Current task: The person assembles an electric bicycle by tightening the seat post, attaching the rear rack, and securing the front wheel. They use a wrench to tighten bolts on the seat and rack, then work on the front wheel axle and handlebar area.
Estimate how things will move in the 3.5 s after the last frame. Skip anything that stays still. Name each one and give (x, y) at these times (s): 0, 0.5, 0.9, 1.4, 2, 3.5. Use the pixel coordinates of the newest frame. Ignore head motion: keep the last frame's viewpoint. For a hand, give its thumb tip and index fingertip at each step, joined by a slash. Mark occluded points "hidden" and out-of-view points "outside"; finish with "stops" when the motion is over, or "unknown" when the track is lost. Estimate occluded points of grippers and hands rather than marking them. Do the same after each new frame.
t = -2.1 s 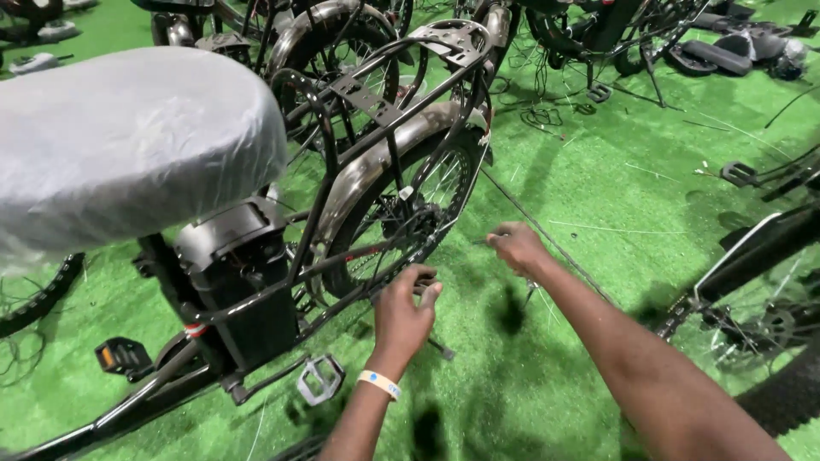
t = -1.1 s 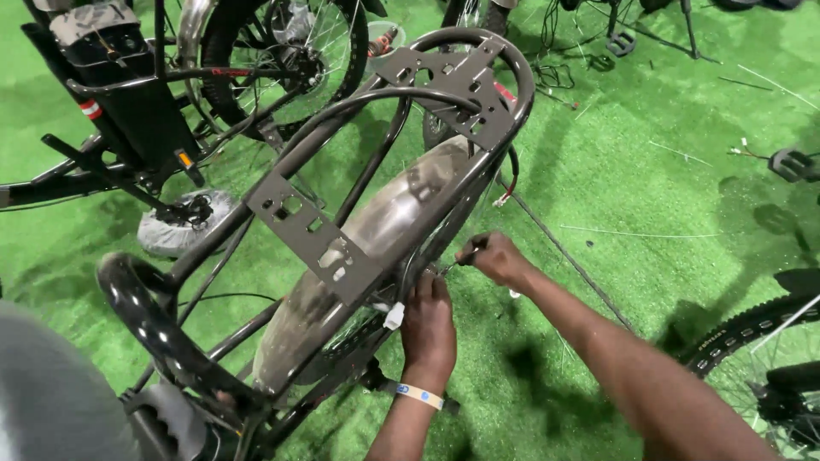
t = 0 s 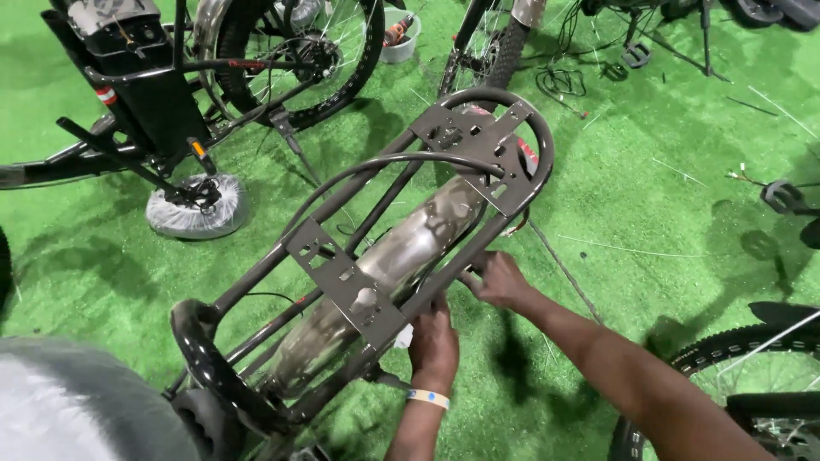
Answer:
bunch of hex keys and wrench: (475, 270) (507, 265) (492, 254) (494, 255) (484, 269) (482, 260)
left hand: (442, 327)/(441, 288) (439, 324)/(444, 302) (445, 332)/(449, 307) (446, 326)/(450, 302) (438, 316)/(448, 298) (440, 301)/(439, 278)
right hand: (452, 272)/(453, 266) (482, 256)/(493, 268) (487, 265)/(486, 266) (483, 266)/(486, 274) (469, 270)/(473, 281) (474, 269)/(479, 267)

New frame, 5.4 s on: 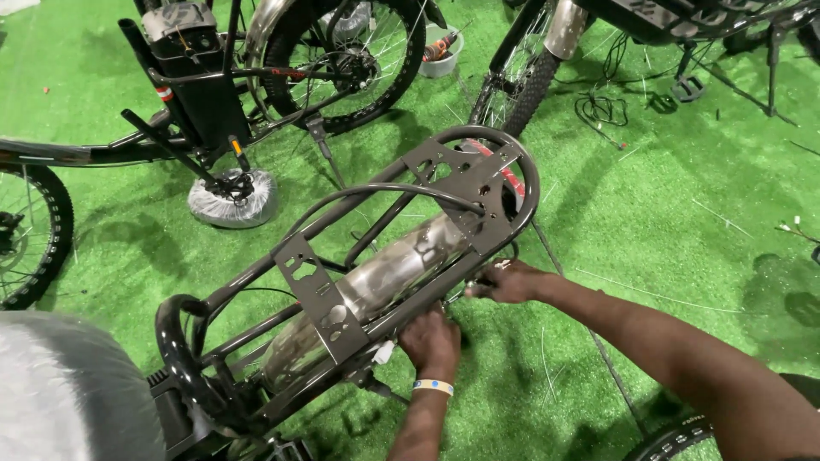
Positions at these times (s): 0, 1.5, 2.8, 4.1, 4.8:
bunch of hex keys and wrench: (479, 286) (468, 335) (426, 396) outside outside
left hand: (445, 323)/(448, 323) (444, 323)/(452, 310) (366, 386)/(374, 361) outside outside
right hand: (470, 302)/(487, 297) (454, 300)/(447, 303) (428, 367)/(433, 352) outside outside

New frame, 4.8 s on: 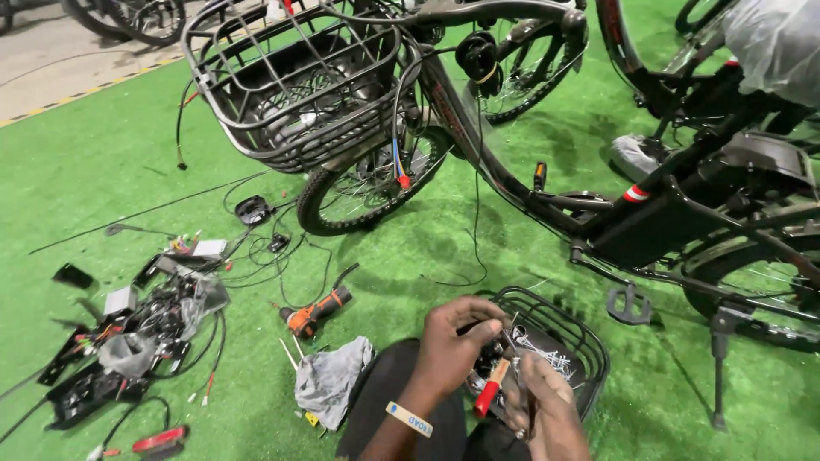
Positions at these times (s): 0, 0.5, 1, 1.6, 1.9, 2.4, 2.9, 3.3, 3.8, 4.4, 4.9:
bunch of hex keys and wrench: (518, 365) (595, 226) outside outside outside outside outside outside (443, 203) (374, 222) (354, 221)
black electric bicycle with front basket: (577, 224) (577, 224) (465, 160) (428, 165) (423, 147) (444, 116) (437, 97) (456, 107) (471, 139) stops
black brake cable: (477, 218) (477, 218) (477, 218) (477, 218) (477, 218) (477, 218) (477, 218) (477, 218) (385, 157) (368, 165) (373, 135)
left hand: (499, 323)/(502, 318) (409, 241)/(408, 230) (335, 169)/(327, 156) (190, 69)/(243, 100) (270, 88)/(266, 92) (393, 113)/(362, 103) (389, 78)/(370, 65) (391, 77)/(381, 67) (383, 144)/(390, 146) (374, 166)/(371, 167) (365, 174)/(365, 170)
right hand: (524, 360)/(510, 361) (562, 212)/(580, 197) outside outside outside outside outside outside (446, 177)/(438, 183) (377, 197)/(378, 204) (367, 196)/(363, 202)

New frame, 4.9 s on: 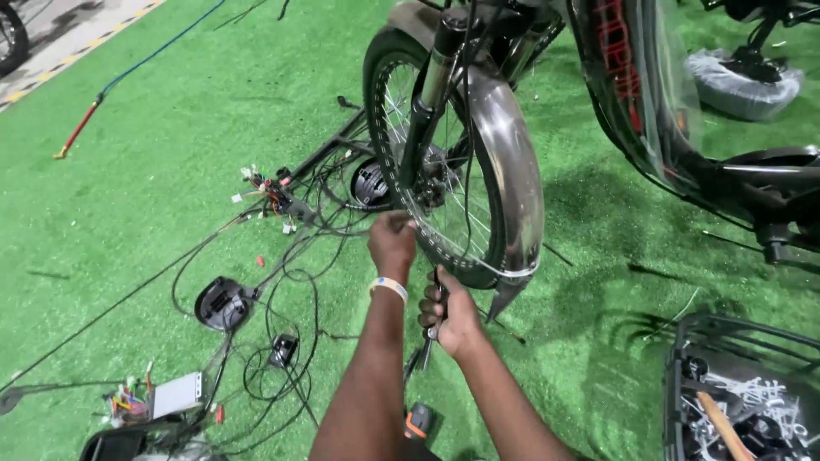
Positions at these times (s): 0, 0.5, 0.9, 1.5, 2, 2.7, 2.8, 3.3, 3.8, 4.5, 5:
bunch of hex keys and wrench: (433, 320) (425, 277) (432, 278) (426, 280) (426, 281) (427, 247) (429, 246) (429, 270) (437, 276) (442, 259) (441, 259)
left hand: (417, 225)/(413, 218) (434, 228)/(428, 220) (432, 229)/(429, 223) (428, 228)/(426, 224) (431, 226)/(428, 223) (425, 220)/(420, 214) (423, 221)/(419, 216) (424, 221)/(421, 218) (431, 229)/(422, 220) (427, 225)/(411, 216) (424, 226)/(413, 216)
right hand: (440, 268)/(436, 279) (438, 228)/(436, 245) (432, 229)/(432, 241) (429, 230)/(427, 243) (433, 229)/(433, 248) (425, 234)/(424, 245) (424, 231)/(421, 241) (429, 262)/(425, 261) (449, 256)/(438, 265) (421, 252)/(432, 250) (419, 253)/(428, 246)

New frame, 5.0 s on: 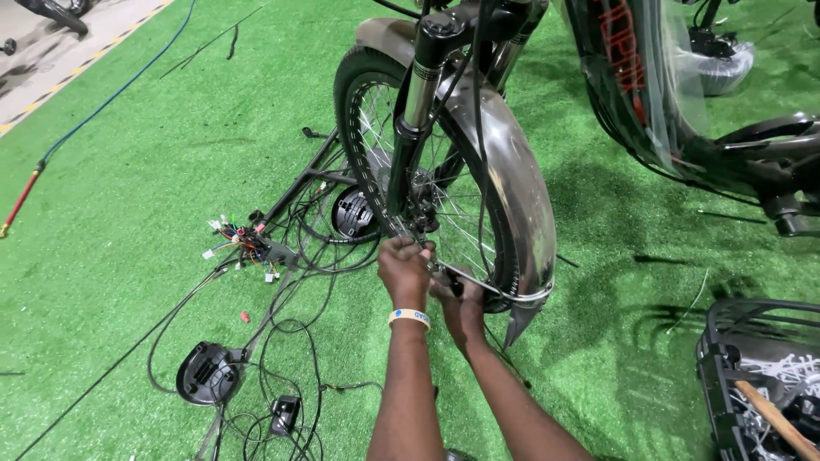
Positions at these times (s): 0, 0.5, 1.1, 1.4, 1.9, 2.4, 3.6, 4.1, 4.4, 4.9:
bunch of hex keys and wrench: (451, 286) (455, 283) (454, 280) (452, 279) (473, 339) (594, 333) (454, 107) outside (560, 178) (525, 205)
black brake cable: (484, 199) (484, 199) (484, 199) (484, 199) (484, 199) (484, 199) (457, 129) (638, 8) (532, 115) (522, 128)
left hand: (426, 252)/(412, 243) (428, 252)/(414, 242) (418, 243)/(421, 232) (423, 243)/(424, 234) (398, 258)/(397, 258) (417, 201)/(406, 194) outside/(398, 45) (417, 12)/(395, 23) outside outside
right hand: (426, 284)/(434, 274) (427, 276)/(435, 271) (427, 270)/(435, 279) (424, 276)/(435, 270) (458, 335)/(459, 329) (569, 329)/(564, 320) (423, 120)/(439, 124) outside (514, 174)/(513, 170) (490, 208)/(496, 216)

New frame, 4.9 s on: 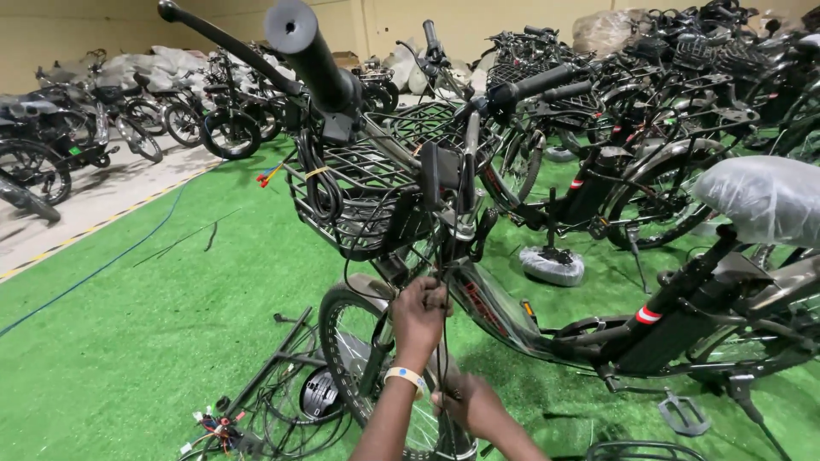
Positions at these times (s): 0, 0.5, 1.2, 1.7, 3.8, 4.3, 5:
black brake cable: (445, 348) (433, 348) (427, 330) (425, 343) (432, 340) (434, 363) (413, 367)
left hand: (444, 292)/(446, 291) (419, 255)/(415, 240) (381, 121)/(373, 132) (400, 137)/(383, 138) (402, 159)/(387, 146) (377, 261)/(363, 245) (391, 414)/(393, 412)
right hand: (433, 397)/(436, 401) (434, 393)/(425, 391) (437, 361)/(431, 359) (420, 393)/(422, 388) (413, 382)/(414, 383) (432, 420)/(436, 401) (395, 399)/(400, 389)

